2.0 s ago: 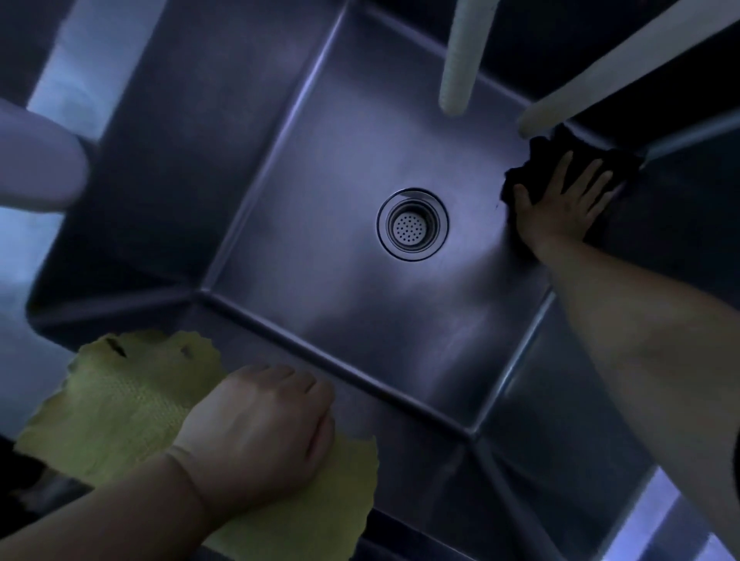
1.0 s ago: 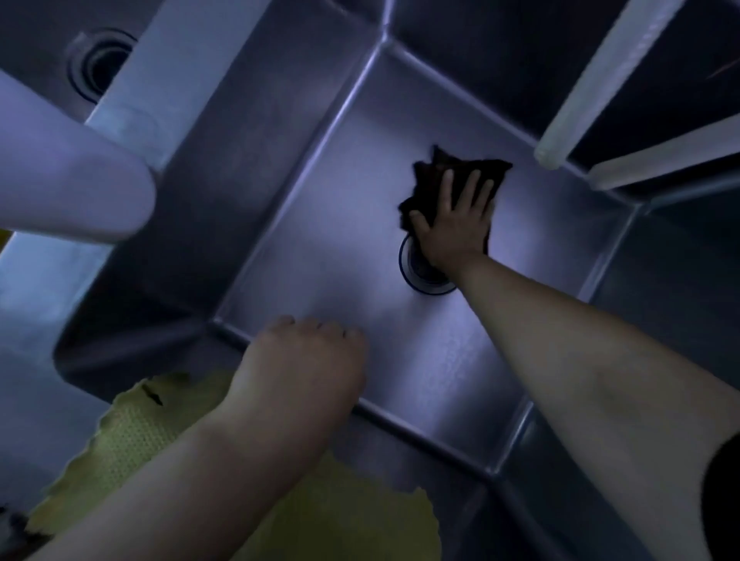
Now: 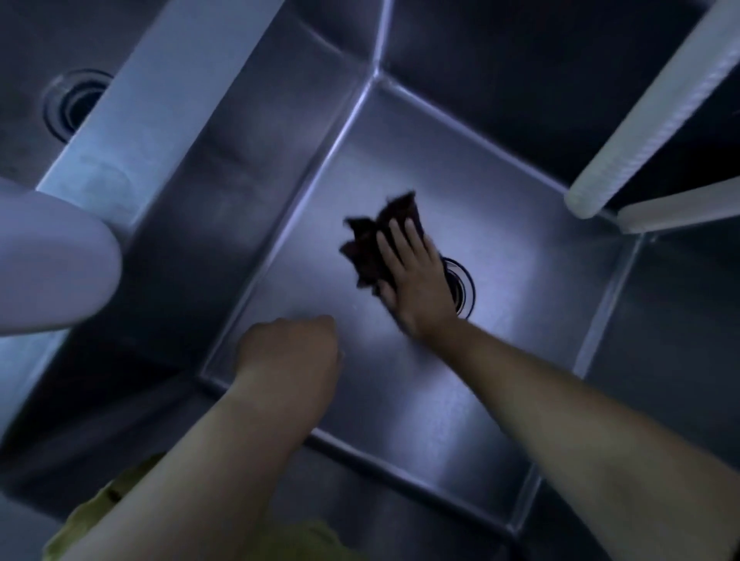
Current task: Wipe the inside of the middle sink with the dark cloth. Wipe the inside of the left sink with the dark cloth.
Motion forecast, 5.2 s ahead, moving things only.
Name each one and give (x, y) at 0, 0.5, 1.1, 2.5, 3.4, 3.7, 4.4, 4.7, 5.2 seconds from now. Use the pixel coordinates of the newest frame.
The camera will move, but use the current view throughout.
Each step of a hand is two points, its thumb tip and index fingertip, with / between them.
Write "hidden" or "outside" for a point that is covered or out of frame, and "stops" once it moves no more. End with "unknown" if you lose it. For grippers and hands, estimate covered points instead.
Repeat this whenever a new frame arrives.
dark cloth: (384, 243) (430, 293) (435, 295) (562, 360) (605, 393) outside hidden hidden hidden
left hand: (335, 335)/(325, 331) (396, 358)/(375, 342) (411, 303)/(430, 269) (458, 472)/(438, 411) (529, 421)/(514, 350) outside unknown
right hand: (382, 281)/(386, 234) (402, 293)/(425, 306) (414, 309)/(418, 300) (600, 338)/(568, 326) (659, 366)/(606, 350) unknown

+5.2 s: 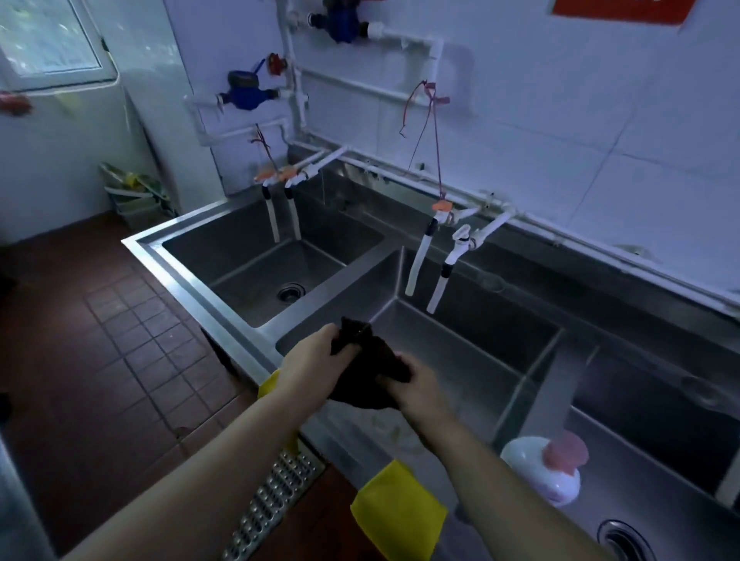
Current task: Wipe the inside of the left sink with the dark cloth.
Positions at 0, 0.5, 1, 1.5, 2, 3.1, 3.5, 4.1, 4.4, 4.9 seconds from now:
dark cloth: (365, 368) (375, 343) (347, 363) (346, 385) (404, 335) (350, 362) (395, 319) (417, 334) (408, 339) (328, 389)
left hand: (353, 343)/(338, 349) (353, 332)/(361, 332) (345, 334)/(354, 332) (350, 294)/(355, 294) (352, 290)/(357, 296) stops
right hand: (374, 379)/(372, 368) (383, 340)/(379, 335) (382, 371)/(388, 365) (347, 386)/(357, 377) (395, 329)/(409, 326) (340, 368)/(332, 355) (383, 319)/(386, 308) (407, 332)/(418, 321) (395, 336)/(409, 327) (313, 400)/(311, 385)

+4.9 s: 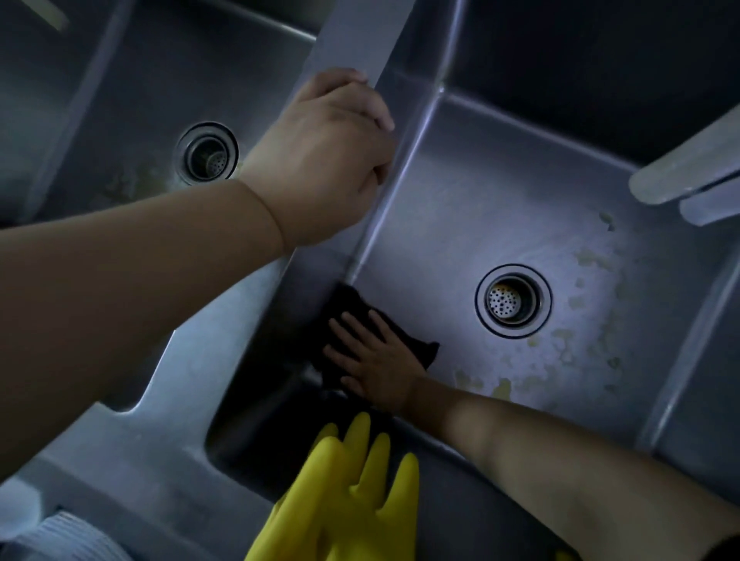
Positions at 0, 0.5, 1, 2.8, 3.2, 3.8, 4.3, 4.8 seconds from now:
dark cloth: (368, 345) (520, 419) (441, 295) (524, 431) (567, 411) (630, 382) (647, 231) (568, 196)
left hand: (368, 159)/(375, 178) (369, 171)/(376, 181) (371, 171)/(377, 179) (465, 310)/(495, 289) (473, 362)/(497, 276) (483, 387)/(500, 279) (479, 381)/(506, 280) (478, 380)/(509, 281)
right hand: (349, 380)/(334, 349) (509, 447)/(488, 413) (421, 318)/(416, 273) (530, 392)/(556, 446) unknown

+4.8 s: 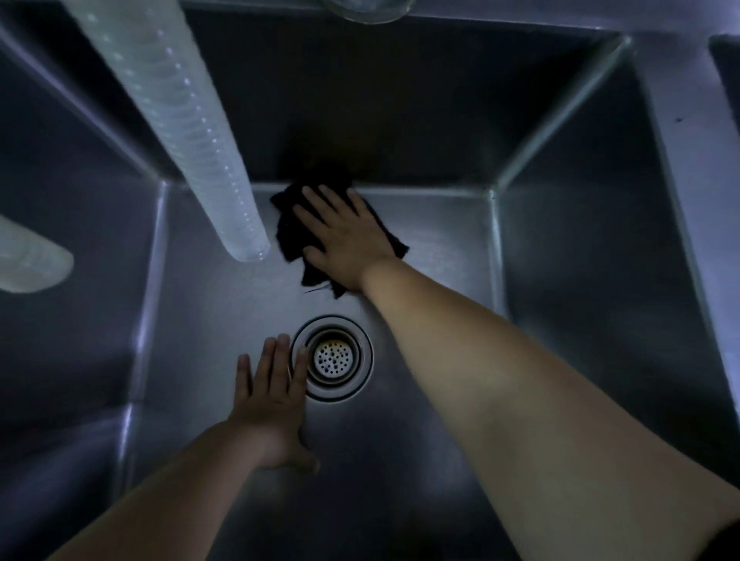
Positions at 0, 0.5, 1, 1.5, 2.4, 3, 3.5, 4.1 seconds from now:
dark cloth: (330, 231) (450, 244) (383, 381) (358, 378) (358, 377) (366, 381) (369, 382) (383, 284)
right hand: (307, 248)/(299, 206) (422, 239)/(453, 208) (360, 400)/(345, 367) (332, 394)/(330, 367) (303, 395)/(311, 345) (316, 390)/(314, 361) (342, 407)/(339, 386) (344, 299)/(349, 257)

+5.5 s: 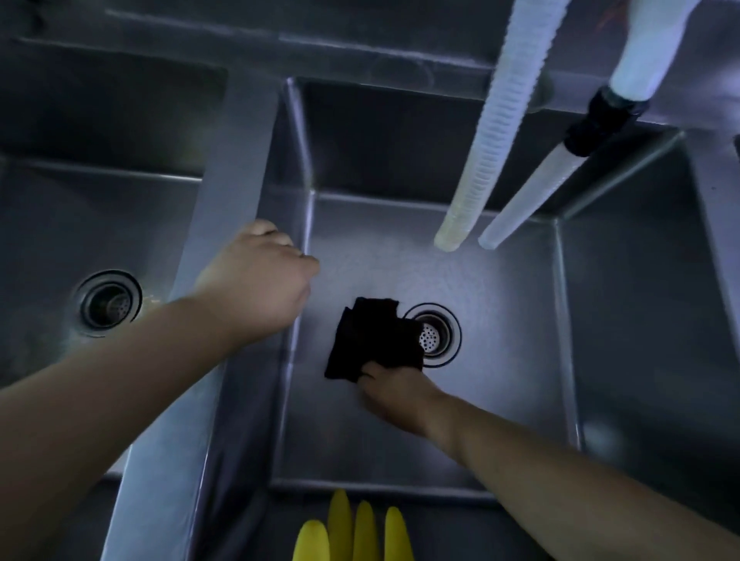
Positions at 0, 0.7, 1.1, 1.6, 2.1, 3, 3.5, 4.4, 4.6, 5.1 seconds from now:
dark cloth: (372, 340) (391, 252) (507, 294) (380, 242) (379, 228) (536, 305) (500, 309) (375, 401) (433, 396) (497, 382)
left hand: (304, 282)/(293, 283) (281, 273)/(281, 288) (273, 280)/(282, 287) (277, 273)/(283, 285) (277, 277)/(284, 288) (282, 282)/(283, 293) (281, 279)/(286, 290) (273, 278)/(277, 279) stops
right hand: (377, 406)/(370, 390) (366, 271)/(365, 239) (473, 284)/(488, 257) (347, 250)/(359, 219) (355, 243)/(353, 211) (509, 304)/(523, 277) (465, 304)/(484, 279) (372, 446)/(345, 414) (433, 440)/(405, 405) (458, 392)/(474, 354)

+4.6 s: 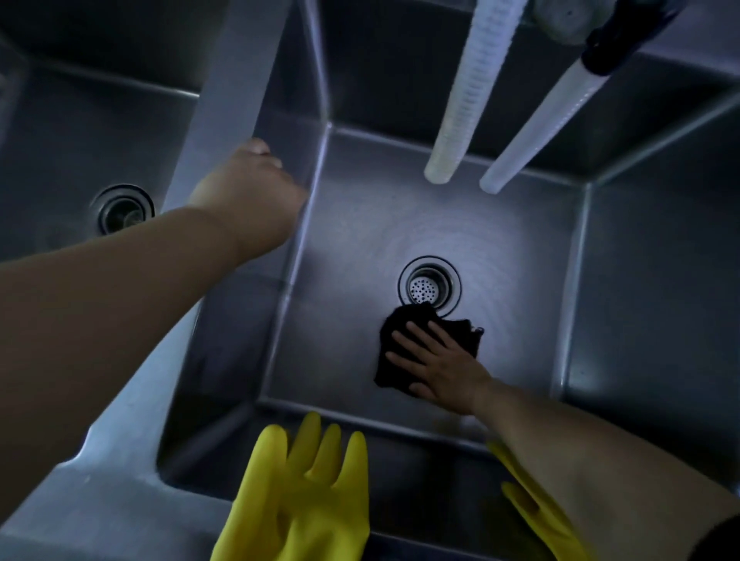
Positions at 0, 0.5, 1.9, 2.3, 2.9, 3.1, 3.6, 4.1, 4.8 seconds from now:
dark cloth: (423, 347) (489, 343) hidden hidden (545, 276) (514, 243) (394, 252) (433, 379) (35, 542)
left hand: (270, 200)/(276, 204) (266, 200)/(271, 206) (283, 203)/(276, 207) (281, 195)/(278, 205) (277, 201)/(275, 210) (275, 199)/(275, 209) (279, 201)/(274, 207) (294, 279)/(292, 290) outside
right hand: (416, 387)/(394, 351) (448, 347)/(471, 313) unknown

